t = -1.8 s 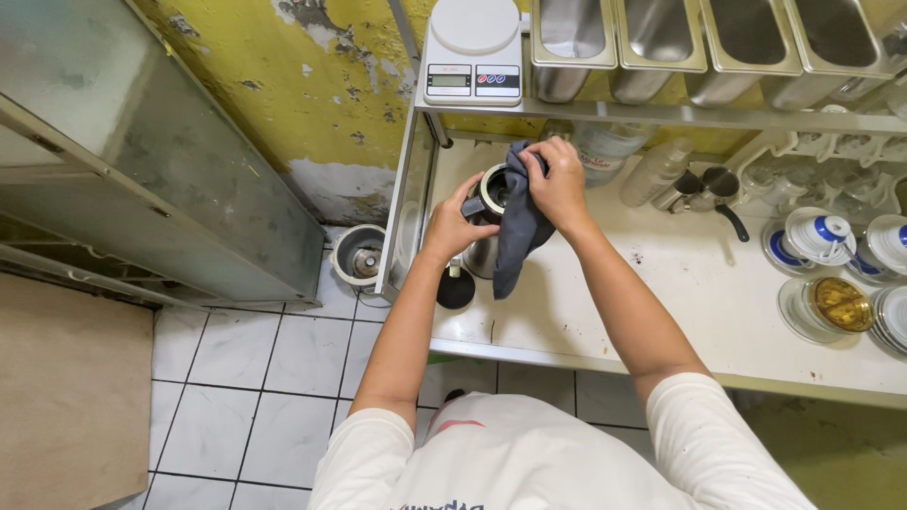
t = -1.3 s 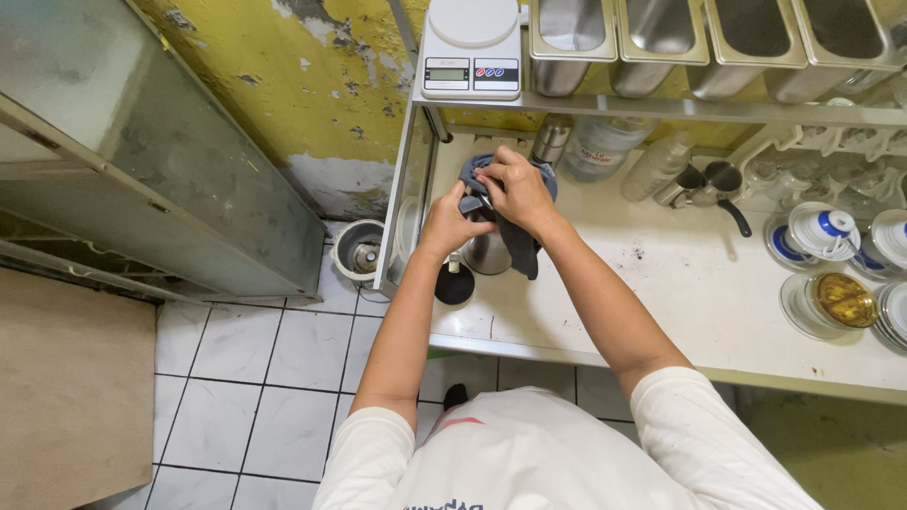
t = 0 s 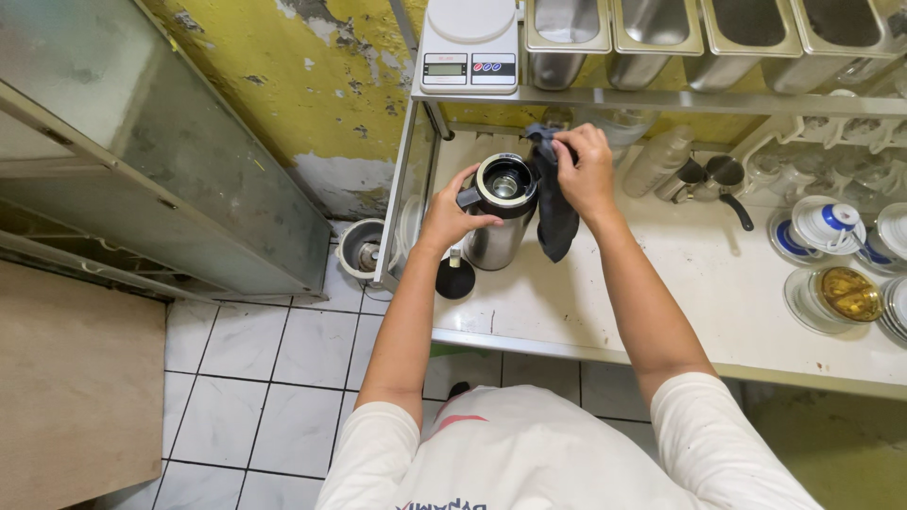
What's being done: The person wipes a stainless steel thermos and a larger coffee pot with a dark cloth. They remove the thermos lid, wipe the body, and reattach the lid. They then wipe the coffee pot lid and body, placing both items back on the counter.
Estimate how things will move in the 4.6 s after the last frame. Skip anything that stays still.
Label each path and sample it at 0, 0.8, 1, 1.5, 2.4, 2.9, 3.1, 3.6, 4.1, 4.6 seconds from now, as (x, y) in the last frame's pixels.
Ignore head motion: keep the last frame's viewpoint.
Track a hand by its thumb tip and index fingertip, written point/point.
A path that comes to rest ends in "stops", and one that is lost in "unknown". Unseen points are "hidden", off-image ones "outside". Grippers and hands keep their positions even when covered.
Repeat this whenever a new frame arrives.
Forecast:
dark gray cloth: (554, 201) (516, 207) (513, 241) (521, 217) (513, 208) (549, 224) (530, 197) (533, 227) (532, 234) (539, 187)
left hand: (501, 225)/(478, 166) (496, 224)/(473, 169) (497, 228)/(474, 171) (478, 214)/(459, 162) (493, 220)/(473, 167) (511, 224)/(472, 165) (511, 224)/(474, 166) (512, 223)/(475, 168) (503, 201)/(474, 165) (490, 191)/(476, 169)
right hand: (556, 144)/(556, 137) (515, 210)/(510, 197) (495, 205)/(490, 193) (476, 215)/(473, 201) (499, 214)/(487, 202) (570, 172)/(569, 163) (529, 174)/(522, 161) (517, 181)/(525, 179) (555, 196)/(562, 196) (545, 182)/(537, 170)

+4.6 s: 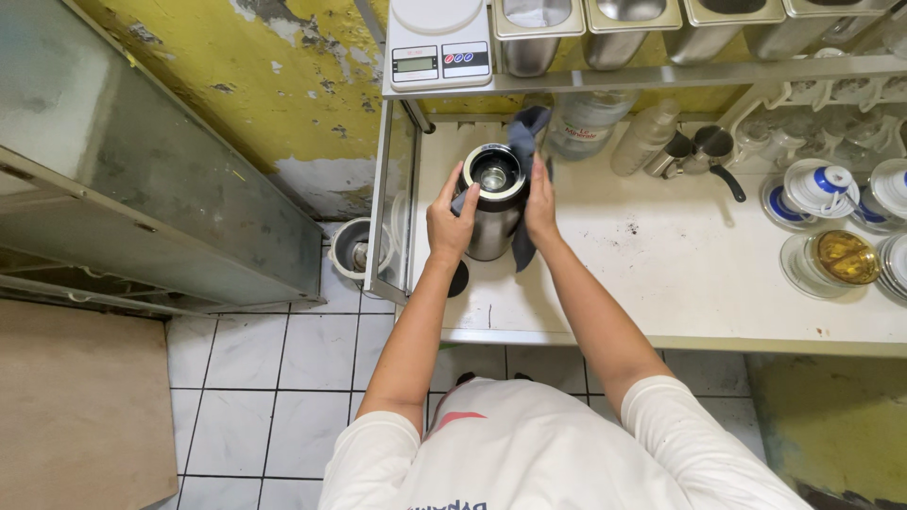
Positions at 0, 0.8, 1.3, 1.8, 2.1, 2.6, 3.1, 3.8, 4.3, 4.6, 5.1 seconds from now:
black domed thermos lid: (458, 279) (458, 279) (458, 279) (458, 279) (442, 280) (448, 275) (451, 214) (512, 162) (516, 159) (508, 161) (497, 158)
dark gray cloth: (527, 177) (509, 258) (522, 236) (527, 238) (520, 261) (496, 282) (506, 284) stops
left hand: (477, 187)/(461, 164) (491, 200)/(473, 207) (492, 207)/(487, 210) (500, 222)/(498, 227) (456, 256)/(436, 247) (472, 292)/(431, 255) (484, 225)/(424, 187) (537, 184)/(477, 118) (541, 186)/(475, 109) (523, 212)/(464, 152) (488, 197)/(467, 157)
right hand: (534, 170)/(525, 158) (528, 216)/(527, 209) (536, 211)/(534, 204) (532, 221)/(536, 208) (528, 240)/(541, 226) (496, 281)/(498, 271) (553, 209)/(557, 190) (500, 214)/(546, 152) (510, 222)/(558, 145) (531, 209)/(539, 112) (518, 191)/(478, 131)

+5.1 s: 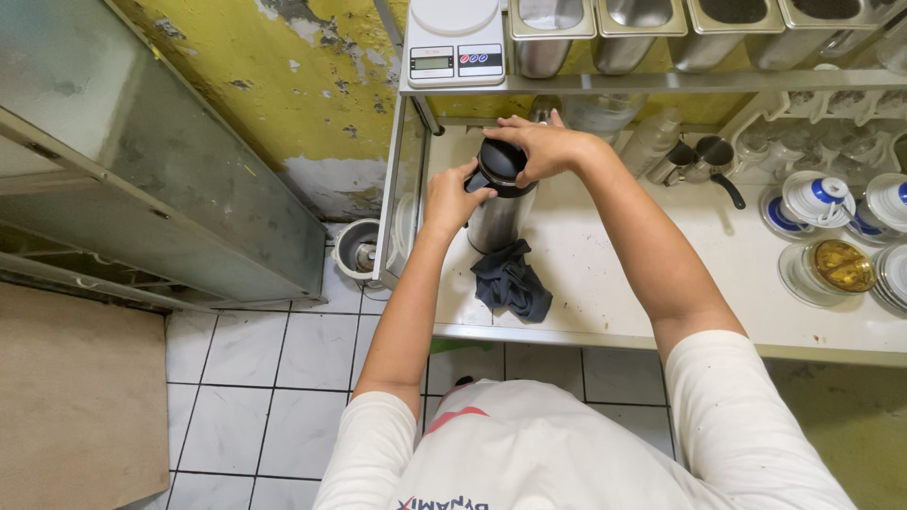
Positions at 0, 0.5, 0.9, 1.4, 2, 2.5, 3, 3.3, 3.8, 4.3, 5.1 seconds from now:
left hand: (496, 195)/(477, 156) (489, 195)/(475, 164) (491, 194)/(474, 160) (489, 196)/(474, 161) (488, 195)/(473, 176) (490, 197)/(476, 174) (492, 198)/(474, 163) stops
right hand: (525, 190)/(488, 131) (494, 179)/(505, 129) (493, 161)/(498, 127) (508, 190)/(483, 141) (506, 169)/(514, 121) (473, 170)/(518, 132) (528, 195)/(485, 138) (485, 180)/(522, 137) (538, 171)/(515, 129) (528, 181)/(517, 128) (543, 154)/(537, 144)

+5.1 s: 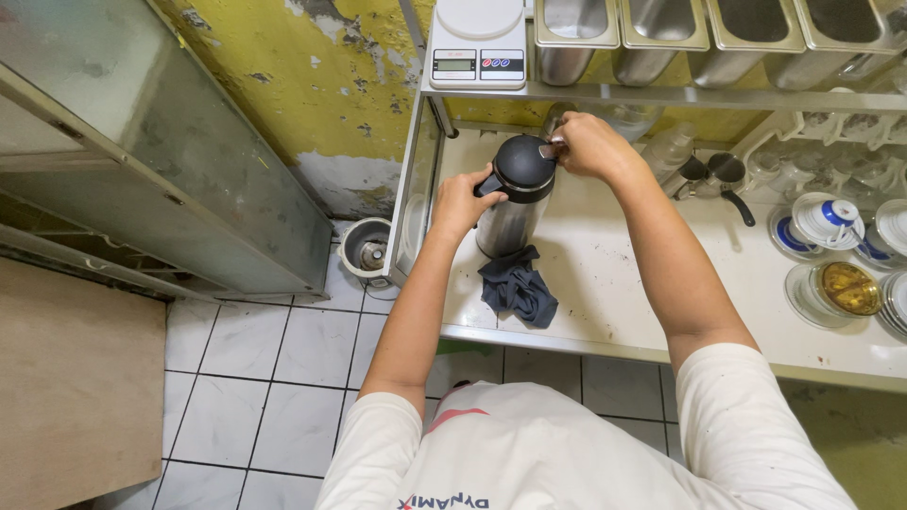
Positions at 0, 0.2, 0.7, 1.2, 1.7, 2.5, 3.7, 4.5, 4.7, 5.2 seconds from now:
right hand: (560, 159)/(555, 149) (555, 164)/(550, 149) (556, 155)/(548, 143) (543, 204)/(530, 148) (551, 136)/(576, 135) (501, 182)/(525, 133) (544, 200)/(492, 144) (529, 197)/(497, 164) (502, 190)/(502, 134) (534, 196)/(501, 154)

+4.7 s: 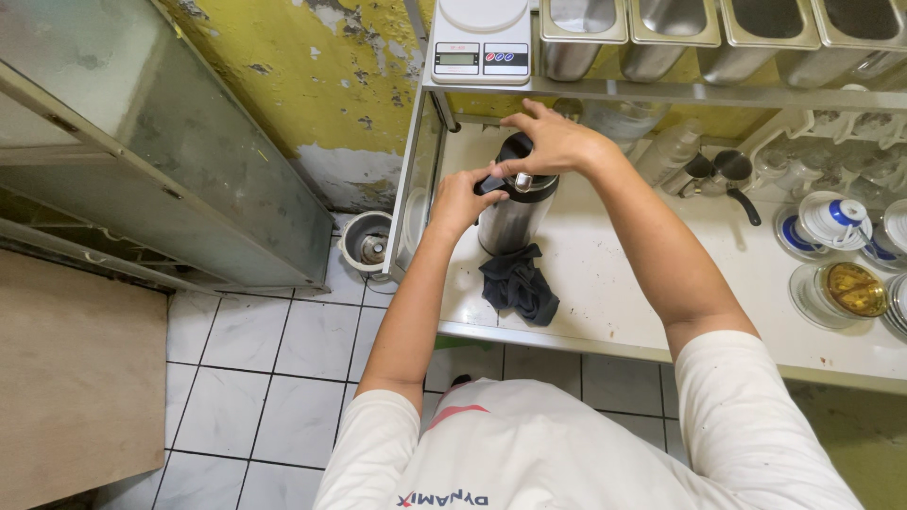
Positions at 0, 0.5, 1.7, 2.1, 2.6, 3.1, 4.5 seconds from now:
right hand: (504, 185)/(505, 128) (537, 191)/(504, 148) (526, 188)/(503, 133) (499, 165)/(543, 148) (528, 185)/(514, 135) (570, 188)/(534, 129) (551, 205)/(564, 188)

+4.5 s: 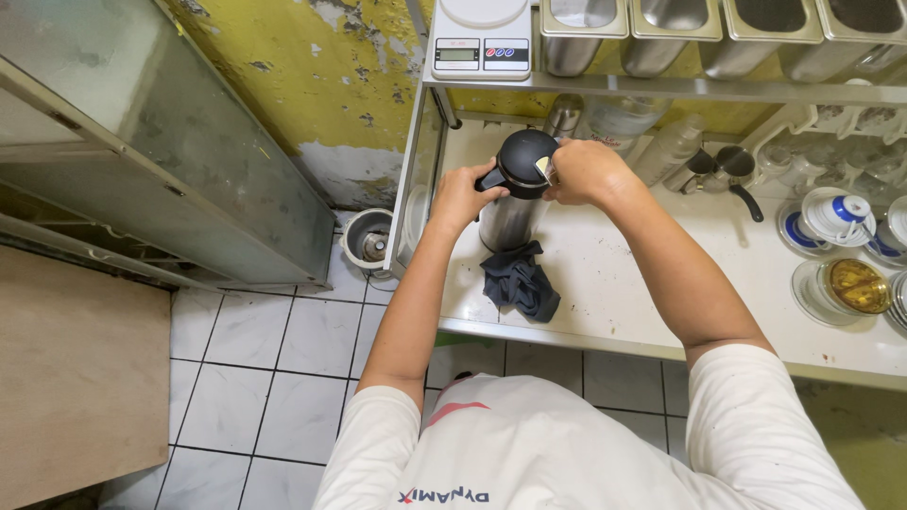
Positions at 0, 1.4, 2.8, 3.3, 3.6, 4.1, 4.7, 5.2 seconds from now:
stainless steel thermos with black handle: (514, 207) (517, 208) (516, 203) (513, 193) (516, 201) (513, 192) (515, 184) (512, 178)
dark gray cloth: (519, 282) (519, 282) (507, 276) (563, 210) (548, 144) (561, 166) (525, 211) (517, 222)
left hand: (507, 195)/(494, 159) (506, 196)/(493, 159) (510, 199)/(487, 198) (513, 196)/(496, 201) (518, 224)/(502, 190) (523, 232)/(510, 206) (504, 223)/(505, 212) (499, 222)/(499, 220)
right hand: (551, 203)/(564, 185) (564, 146)/(544, 132) (511, 291)/(506, 277) (572, 216)/(571, 209) (515, 188)/(515, 171) (547, 194)/(560, 171) (521, 197)/(544, 182) (509, 213)/(533, 194)

